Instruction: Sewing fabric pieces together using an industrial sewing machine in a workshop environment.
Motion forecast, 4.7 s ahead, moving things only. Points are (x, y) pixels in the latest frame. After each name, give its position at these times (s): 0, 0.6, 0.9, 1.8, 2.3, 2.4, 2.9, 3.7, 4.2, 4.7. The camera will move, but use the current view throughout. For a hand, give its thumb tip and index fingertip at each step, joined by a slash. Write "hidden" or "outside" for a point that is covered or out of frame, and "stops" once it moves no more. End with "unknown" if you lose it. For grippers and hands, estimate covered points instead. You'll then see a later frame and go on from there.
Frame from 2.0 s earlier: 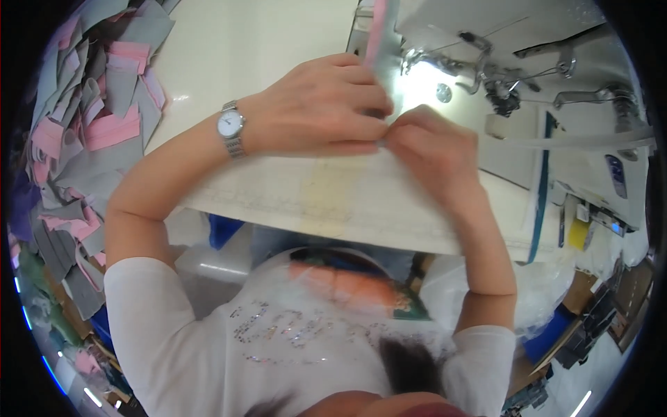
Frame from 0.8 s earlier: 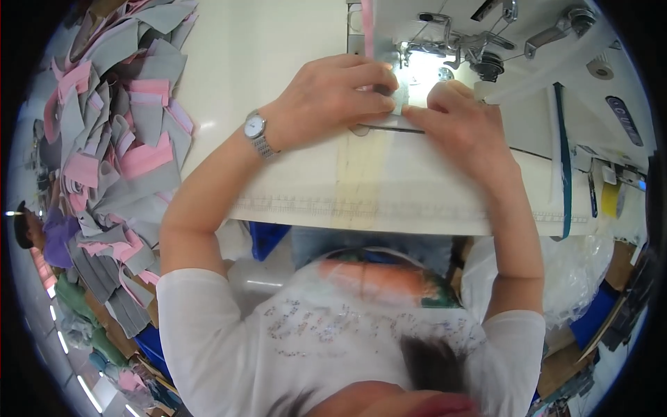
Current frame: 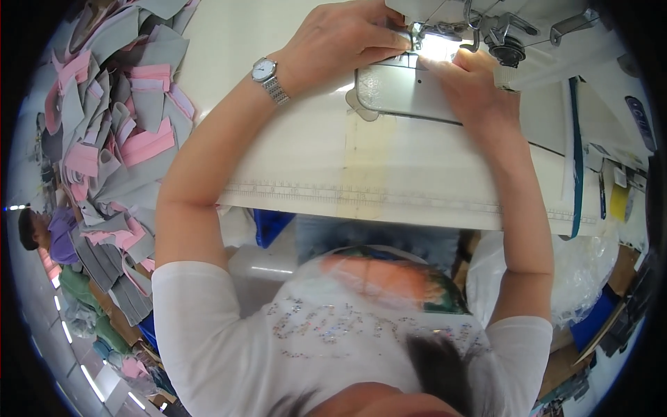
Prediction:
grey and pink fabric collar piece: outside outside outside (227, 49) (249, 38) (251, 36) (244, 30) (307, 125) outside hidden
left hand: (398, 51)/(389, 40) outside outside (391, 60)/(409, 58) (389, 60)/(399, 53) (387, 51)/(406, 45) (364, 20)/(377, 3) (290, 147)/(310, 119) unknown
right hand: (433, 73)/(431, 63) (466, 82)/(466, 82) (474, 74)/(470, 70) (453, 79)/(447, 59) (434, 84)/(419, 69) (435, 82)/(421, 68) (442, 86)/(432, 73) (437, 136)/(435, 125) (411, 112)/(400, 85) (407, 110)/(393, 101)

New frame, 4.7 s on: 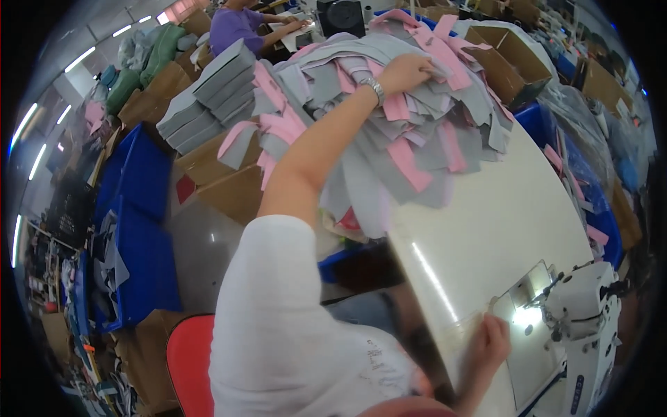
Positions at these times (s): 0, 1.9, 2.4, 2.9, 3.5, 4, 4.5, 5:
grey and pink fabric collar piece: (429, 75) (486, 342) (485, 340) (485, 340) (470, 273) (477, 281) (478, 284) (486, 275)
narrow white interfacing strip: hidden hidden (534, 410) outside (488, 340) (476, 274) (478, 279) (483, 274)
left hand: (425, 78)/(435, 65) (452, 313)/(469, 321) (459, 337)/(478, 339) (456, 392)/(457, 408) (484, 333)/(488, 330) (481, 339)/(489, 341) (481, 343)/(486, 345) (489, 330)/(494, 329)
right hand: (485, 326)/(487, 316) (500, 383)/(511, 379) outside/(545, 411) outside (492, 352)/(501, 342) (490, 374)/(502, 363) (490, 366)/(497, 358) (503, 345)/(520, 331)

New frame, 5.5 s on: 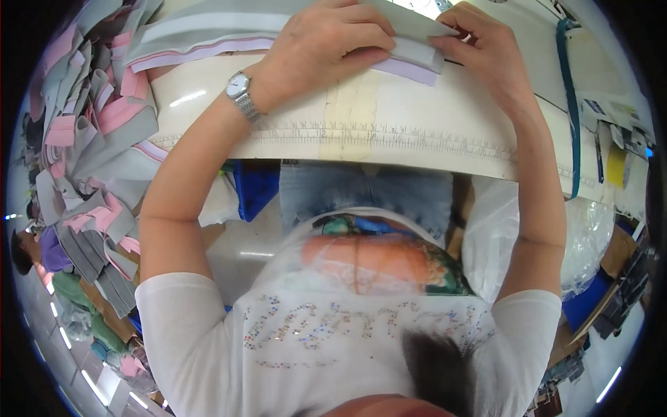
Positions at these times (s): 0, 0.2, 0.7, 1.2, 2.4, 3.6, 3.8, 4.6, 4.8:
grey and pink fabric collar piece: (273, 23) (273, 9) (230, 21) (221, 22) (263, 8) (247, 27) (249, 22) (262, 6) outside
narrow white interfacing strip: (271, 23) (272, 16) (214, 26) (192, 30) (248, 10) hidden hidden (235, 13) (222, 13)
left hand: (380, 58)/(378, 49) (405, 30)/(406, 31) (365, 57)/(366, 54) (380, 51)/(389, 31) (385, 26)/(383, 7) (394, 56)/(401, 44) (398, 55)/(407, 43) (372, 29)/(390, 23) (381, 32)/(402, 17)
right hand: (442, 42)/(437, 29) (449, 49)/(449, 36) (431, 65)/(420, 55) (408, 45)/(401, 34) (453, 60)/(425, 37) (451, 41)/(418, 32) (446, 39)/(412, 28) (428, 35)/(401, 25) (443, 32)/(403, 14)

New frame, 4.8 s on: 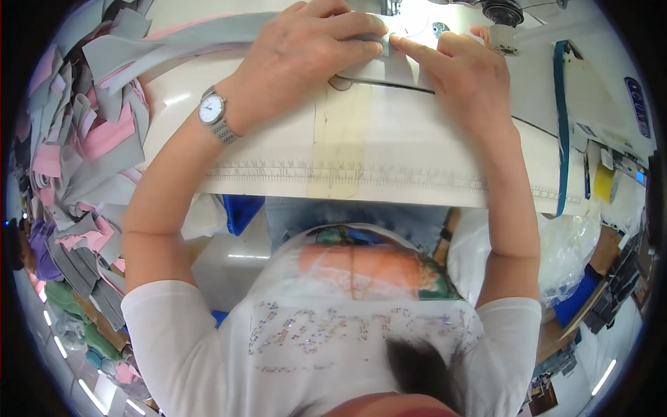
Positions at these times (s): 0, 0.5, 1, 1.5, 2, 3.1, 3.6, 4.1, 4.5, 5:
grey and pink fabric collar piece: (238, 31) (236, 24) (231, 25) (225, 20) (218, 33) (215, 37) (217, 47) (212, 55) (314, 152) (346, 154)
narrow white interfacing strip: (198, 47) (190, 43) (184, 47) (179, 47) (161, 74) (214, 61) (237, 87) (272, 127) (313, 174) (339, 204)
left hand: (367, 67)/(391, 50) (359, 48)/(377, 34) (370, 41)/(387, 29) (357, 26)/(370, 14) (369, 26)/(373, 19) (389, 3)/outside (317, 12)/outside (337, 2)/outside (379, 37)/(363, 19) (371, 57)/(373, 38)
right hand: (433, 57)/(391, 39) (432, 54)/(393, 32) (431, 57)/(390, 37) (431, 51)/(398, 27) (434, 51)/(409, 33) (368, 48)/(342, 27) (266, 43)/(270, 30) (269, 55)/(273, 50) (368, 111)/(367, 109) (392, 126)/(379, 114)

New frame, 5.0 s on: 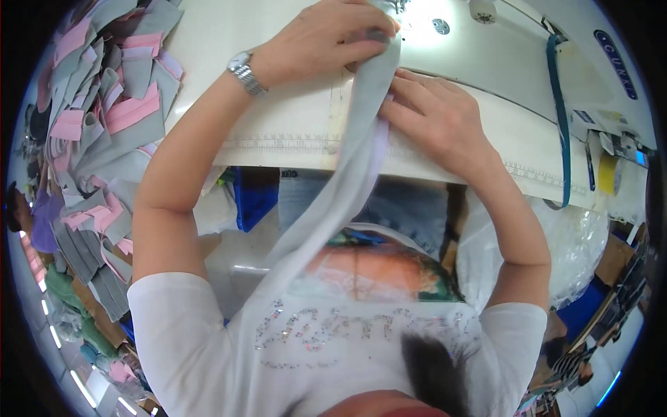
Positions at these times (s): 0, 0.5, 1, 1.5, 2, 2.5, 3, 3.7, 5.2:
grey and pink fabric collar piece: (360, 136) (354, 136) (385, 132) (364, 143) (345, 131) (377, 112) (369, 130) (356, 165) (364, 160)
narrow white interfacing strip: (352, 182) (350, 182) (385, 196) (373, 176) (368, 153) (351, 183) (357, 201) (335, 233) hidden
left hand: (382, 49)/(385, 35) (384, 72)/(393, 40) (388, 85)/(397, 48) (393, 75)/(389, 28) (393, 70)/(365, 62) (373, 121)/(369, 94) (343, 192)/(335, 186) (322, 239)/(322, 225) (365, 180)/(369, 167)
right hand: (402, 111)/(390, 98) (399, 135)/(389, 114) (416, 141)/(408, 125) (409, 138)/(399, 127) (398, 165)/(385, 162) (366, 154)/(365, 173) (364, 156)/(363, 176) (341, 210)/(338, 201) (392, 172)/(378, 159)

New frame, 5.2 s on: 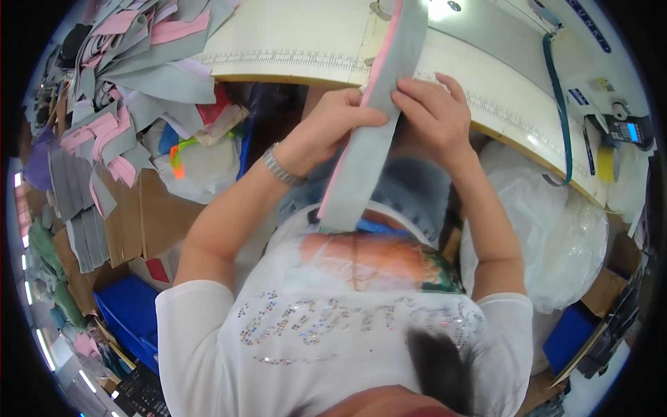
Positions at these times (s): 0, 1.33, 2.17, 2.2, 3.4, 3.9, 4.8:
grey and pink fabric collar piece: (384, 99) (393, 78) (401, 58) (402, 54) (401, 51) (395, 55) (406, 43)
left hand: (383, 118)/(386, 112) (394, 79)/(407, 44) (398, 56)/(407, 34) (398, 57)/(406, 37) (371, 159)/(384, 96) (368, 121)/(379, 110) (368, 126)/(401, 115)
right hand: (409, 112)/(398, 94) (404, 138)/(405, 131) (421, 92)/(414, 79) (420, 89)/(414, 78) (400, 120)/(385, 121) (379, 128)/(375, 135) (401, 146)/(401, 130)

